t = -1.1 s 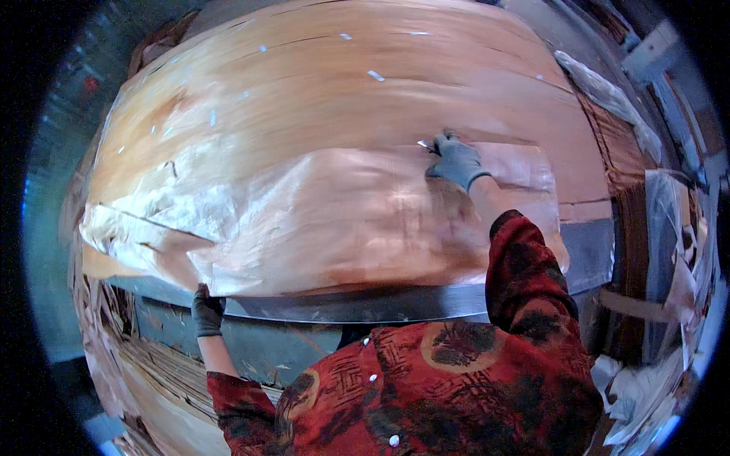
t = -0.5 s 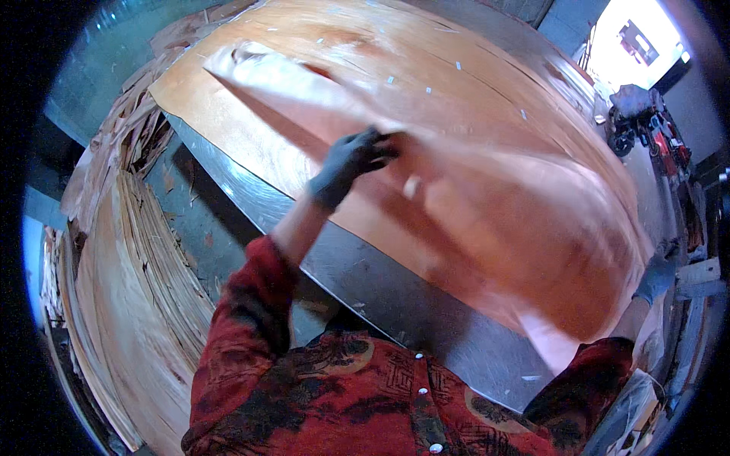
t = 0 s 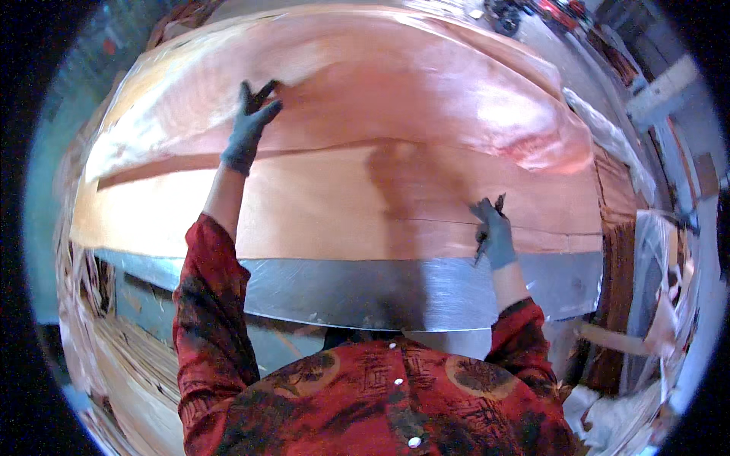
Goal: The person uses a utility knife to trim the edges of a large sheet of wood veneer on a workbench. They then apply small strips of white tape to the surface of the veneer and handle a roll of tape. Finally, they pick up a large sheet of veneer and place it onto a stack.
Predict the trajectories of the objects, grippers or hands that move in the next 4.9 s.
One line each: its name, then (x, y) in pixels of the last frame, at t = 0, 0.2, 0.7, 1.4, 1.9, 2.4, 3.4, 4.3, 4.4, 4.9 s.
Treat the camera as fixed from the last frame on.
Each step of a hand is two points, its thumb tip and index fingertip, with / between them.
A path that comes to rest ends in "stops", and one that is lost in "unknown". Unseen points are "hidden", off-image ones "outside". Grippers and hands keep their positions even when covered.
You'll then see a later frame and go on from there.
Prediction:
large pinkish wood veneer sheet: (359, 91) (380, 90) (349, 78) (325, 83) (276, 95) (244, 106) (341, 131) (392, 206) (393, 213) (404, 223)
dark utility knife: (488, 230) (475, 199) (454, 138) (414, 129) (375, 137) (420, 137) (508, 157) (461, 337) (460, 335) (482, 320)
left hand: (276, 99)/(242, 86) (282, 124)/(245, 100) (243, 303)/(227, 290) (258, 315)/(250, 304) (264, 294)/(256, 282) (243, 215)/(251, 205) (112, 194)/(129, 183) (193, 245)/(207, 237) (179, 256)/(200, 239) (170, 255)/(181, 247)
right hand: (487, 199)/(479, 202) (491, 170)/(480, 171) (474, 110)/(467, 117) (432, 100)/(426, 104) (384, 102)/(373, 114) (433, 104)/(432, 114) (525, 124)/(519, 132) (473, 311)/(471, 309) (476, 312)/(473, 309) (489, 299)/(483, 308)

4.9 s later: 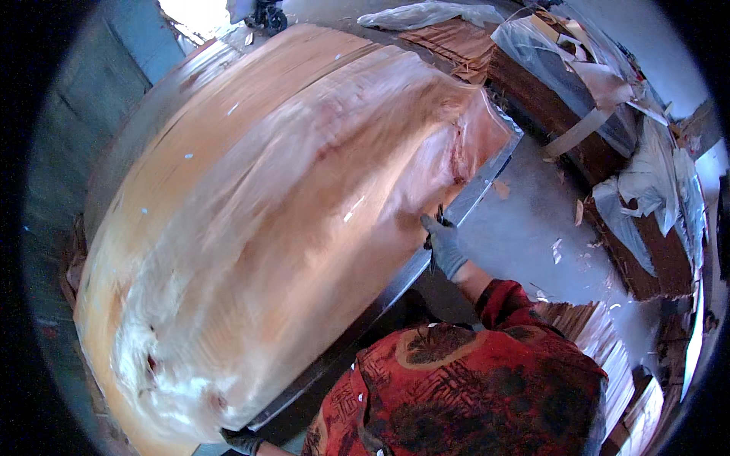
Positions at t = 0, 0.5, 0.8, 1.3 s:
large pinkish wood veneer sheet: (308, 239) (340, 196) (342, 189) (346, 197)
dark utility knife: (436, 237) (441, 250) (426, 252) (444, 244)
left hand: (214, 419)/(216, 407) (252, 367)/(260, 359) (265, 345)/(273, 339) (262, 372)/(271, 362)
right hand: (422, 219)/(427, 229) (429, 237)/(431, 245) (414, 249)/(419, 259) (432, 236)/(433, 243)

